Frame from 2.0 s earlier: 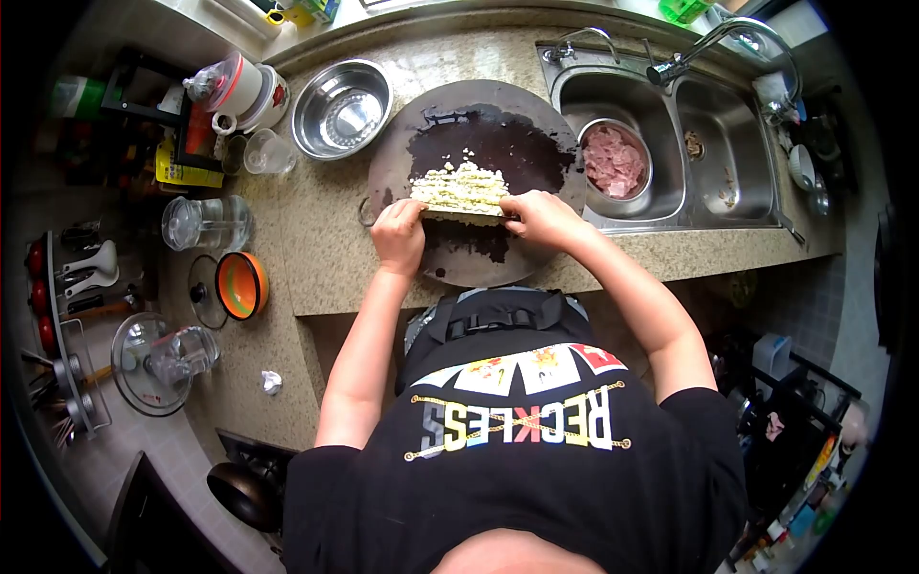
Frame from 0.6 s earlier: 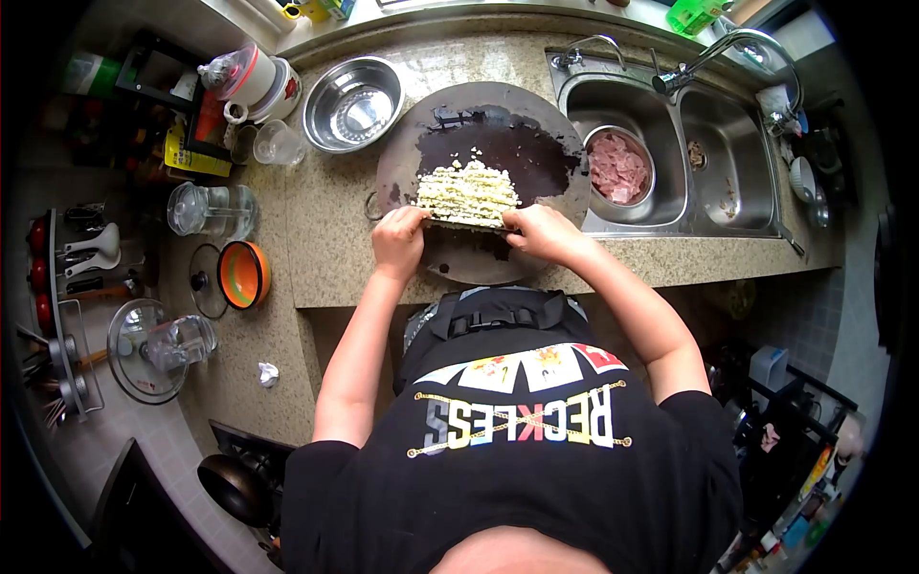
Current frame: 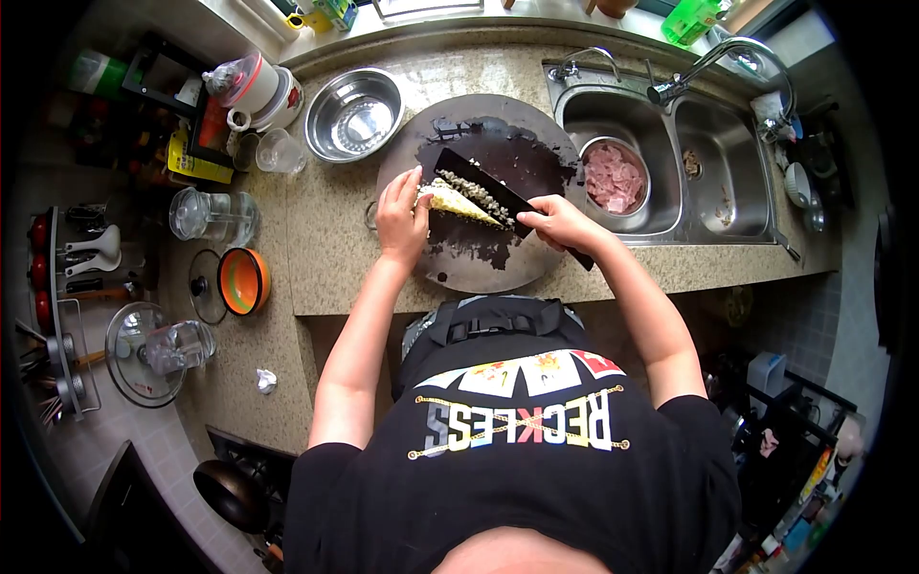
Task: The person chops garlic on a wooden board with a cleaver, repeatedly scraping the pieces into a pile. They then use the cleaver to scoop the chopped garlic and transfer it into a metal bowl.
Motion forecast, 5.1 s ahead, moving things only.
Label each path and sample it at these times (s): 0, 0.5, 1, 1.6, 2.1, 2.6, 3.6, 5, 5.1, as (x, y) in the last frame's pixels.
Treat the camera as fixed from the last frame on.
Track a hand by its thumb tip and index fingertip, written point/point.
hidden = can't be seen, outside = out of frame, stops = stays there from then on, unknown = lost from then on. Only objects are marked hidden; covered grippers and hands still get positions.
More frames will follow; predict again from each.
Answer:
black-handled cleaver: (484, 189) (493, 189) (515, 220) (500, 222) (499, 218) (529, 217) (541, 189) (445, 184) (427, 162)
chopped garlic: (464, 201) (458, 196) (457, 191) (473, 191) (457, 191) (465, 192) (465, 202) (419, 151) (402, 137)
left hand: (429, 193)/(423, 168) (514, 274)/(521, 234) (494, 224)/(484, 185) (427, 190)/(433, 168) (541, 247)/(550, 217) (472, 214)/(462, 185) (422, 206)/(408, 182) (434, 149)/(406, 126) (421, 129)/(385, 108)
right hand: (518, 216)/(524, 229) (528, 211)/(529, 236) (546, 239)/(558, 266) (550, 257)/(561, 235) (541, 258)/(554, 233) (574, 256)/(586, 232) (565, 229)/(556, 228) (452, 210)/(450, 203) (433, 191)/(433, 183)

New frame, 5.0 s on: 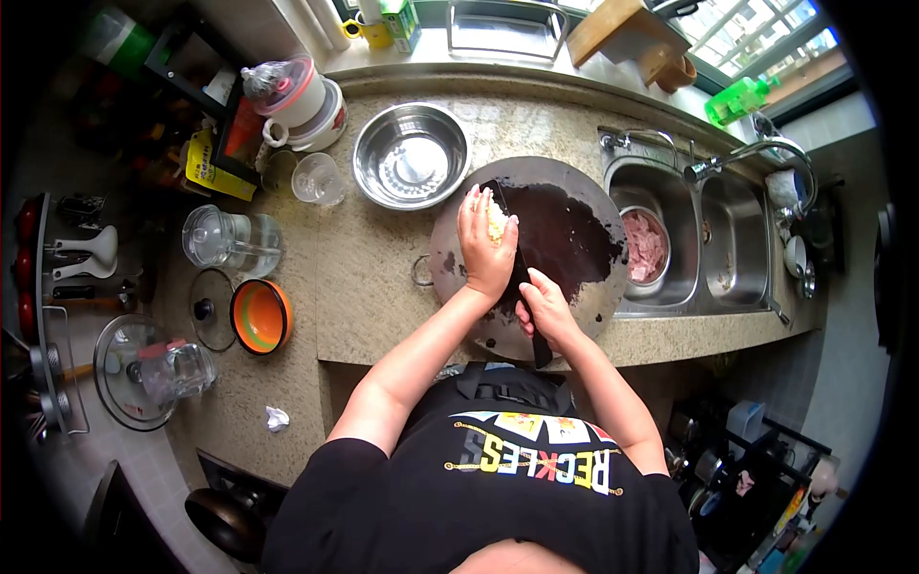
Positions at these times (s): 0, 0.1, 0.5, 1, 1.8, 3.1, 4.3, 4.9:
black-handled cleaver: (511, 255) (499, 231) (438, 185) (483, 186) (589, 235) (514, 286) (472, 246) (462, 182)
chopped garlic: (494, 220) (481, 203) (410, 144) (414, 172) stops
left hand: (512, 221)/(486, 191) (505, 199)/(468, 168) (435, 133)/(406, 121) (407, 134)/(403, 125) (409, 129)/(401, 120) (391, 222)/(418, 205) (451, 169)/(428, 139) (357, 128)/(386, 117)
right hand: (518, 285)/(512, 274) (505, 265)/(500, 253) (451, 209)/(449, 214) (508, 230)/(506, 234) (602, 271)/(600, 276) (548, 309)/(545, 313) (493, 272)/(489, 275) (495, 224)/(494, 220)

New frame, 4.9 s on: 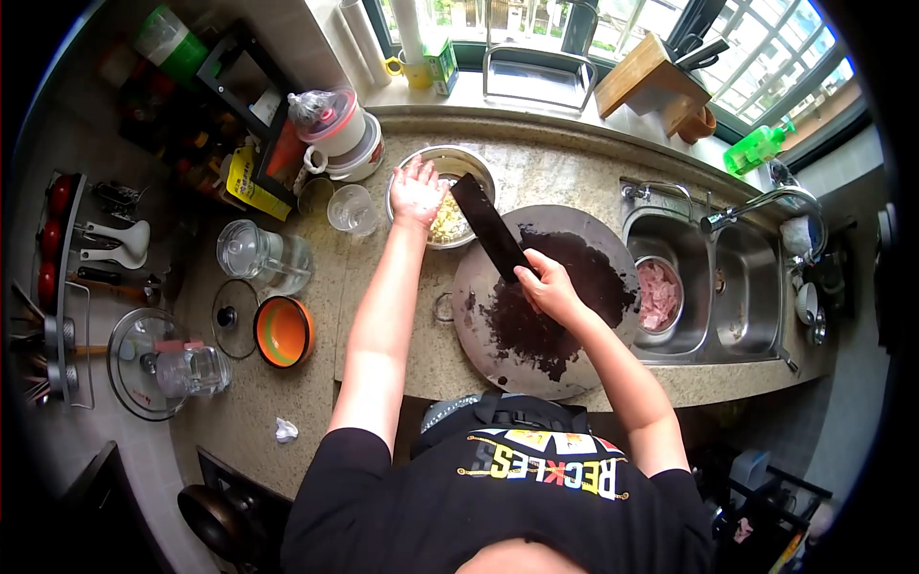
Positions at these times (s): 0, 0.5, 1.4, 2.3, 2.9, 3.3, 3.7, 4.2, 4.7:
black-handled cleaver: (488, 227) (453, 233) (451, 218) (501, 210) (529, 240) (498, 238) (510, 224) (515, 224) (540, 274)
left hand: (393, 165)/(421, 156) (393, 172)/(429, 168) (386, 187)/(436, 175) (435, 192)/(435, 165) (430, 176)/(429, 177) (480, 208)/(451, 169) (444, 193)/(437, 182) (435, 172)/(442, 172) (437, 203)/(440, 186)
right hand: (516, 269)/(516, 265) (492, 264)/(500, 274) (487, 247)/(483, 251) (525, 248)/(522, 252) (530, 260)/(538, 248) (528, 266)/(525, 255) (548, 274)/(555, 254) (544, 274)/(550, 262) (561, 327)/(567, 312)

